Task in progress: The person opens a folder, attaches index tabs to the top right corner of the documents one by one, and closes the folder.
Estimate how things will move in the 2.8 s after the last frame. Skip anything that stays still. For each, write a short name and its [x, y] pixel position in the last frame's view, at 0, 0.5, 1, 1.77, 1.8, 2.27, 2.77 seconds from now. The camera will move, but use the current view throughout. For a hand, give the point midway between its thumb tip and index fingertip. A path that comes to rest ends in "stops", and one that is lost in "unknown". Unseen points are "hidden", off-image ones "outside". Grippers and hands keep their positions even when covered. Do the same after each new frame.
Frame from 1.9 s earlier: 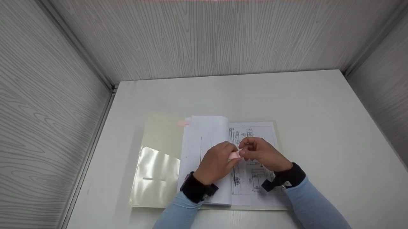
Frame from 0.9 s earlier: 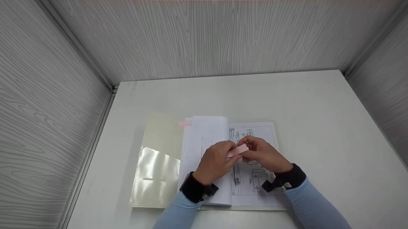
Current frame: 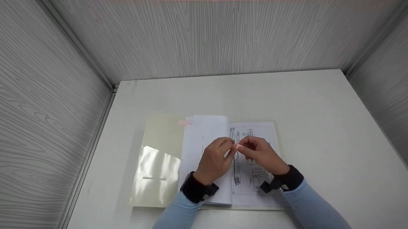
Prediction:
pad of pink index tabs: hidden [239, 146] [269, 132] [292, 122] stops

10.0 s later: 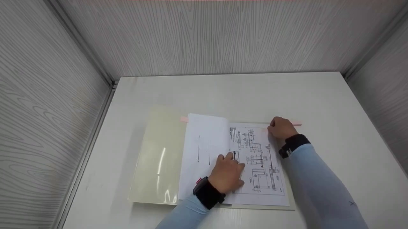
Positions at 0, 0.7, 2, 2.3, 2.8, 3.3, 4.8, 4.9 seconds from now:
single pink index tab: [265, 130] [266, 130] [264, 130] [267, 128] [268, 129] [274, 130] stops
left hand: [239, 172] [240, 172] [240, 172] [240, 172] [240, 172] [246, 172] [127, 160] [128, 161]
right hand: [267, 124] [264, 126] [265, 125] [264, 126] [266, 126] [276, 128] [282, 157] [283, 156]

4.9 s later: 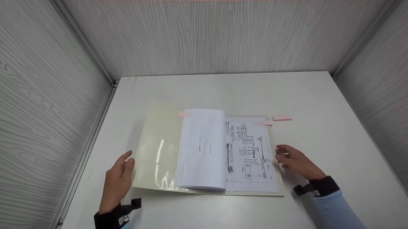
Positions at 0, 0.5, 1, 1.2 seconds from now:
pale yellow document folder: [207, 152] [210, 150] [219, 148] [226, 148]
left hand: [130, 151] [140, 150] [168, 145] [182, 146]

